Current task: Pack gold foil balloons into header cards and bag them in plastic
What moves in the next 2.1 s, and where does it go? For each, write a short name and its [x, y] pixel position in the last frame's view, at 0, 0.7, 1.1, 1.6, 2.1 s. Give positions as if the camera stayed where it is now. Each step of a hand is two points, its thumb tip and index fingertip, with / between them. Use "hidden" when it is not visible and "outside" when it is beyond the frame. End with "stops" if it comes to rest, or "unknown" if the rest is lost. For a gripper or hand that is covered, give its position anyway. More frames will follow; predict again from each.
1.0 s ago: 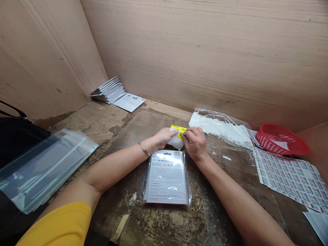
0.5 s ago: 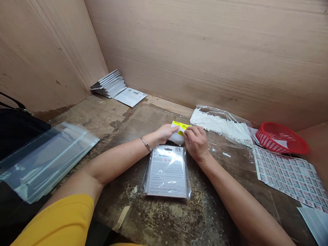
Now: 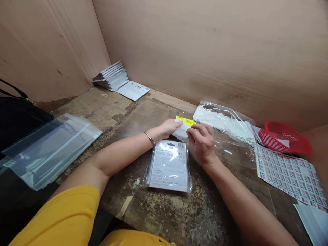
yellow barcode sticker: [183, 142] [179, 167] [172, 170] [169, 169] [170, 168]
left hand: [186, 121]/[187, 124] [157, 195]/[165, 187] [159, 196]/[165, 188] [160, 194]/[166, 187] [164, 195]/[167, 181]
right hand: [190, 130]/[187, 132] [180, 163]/[181, 166] [172, 165]/[174, 169] [171, 165]/[172, 170] [170, 165]/[178, 156]

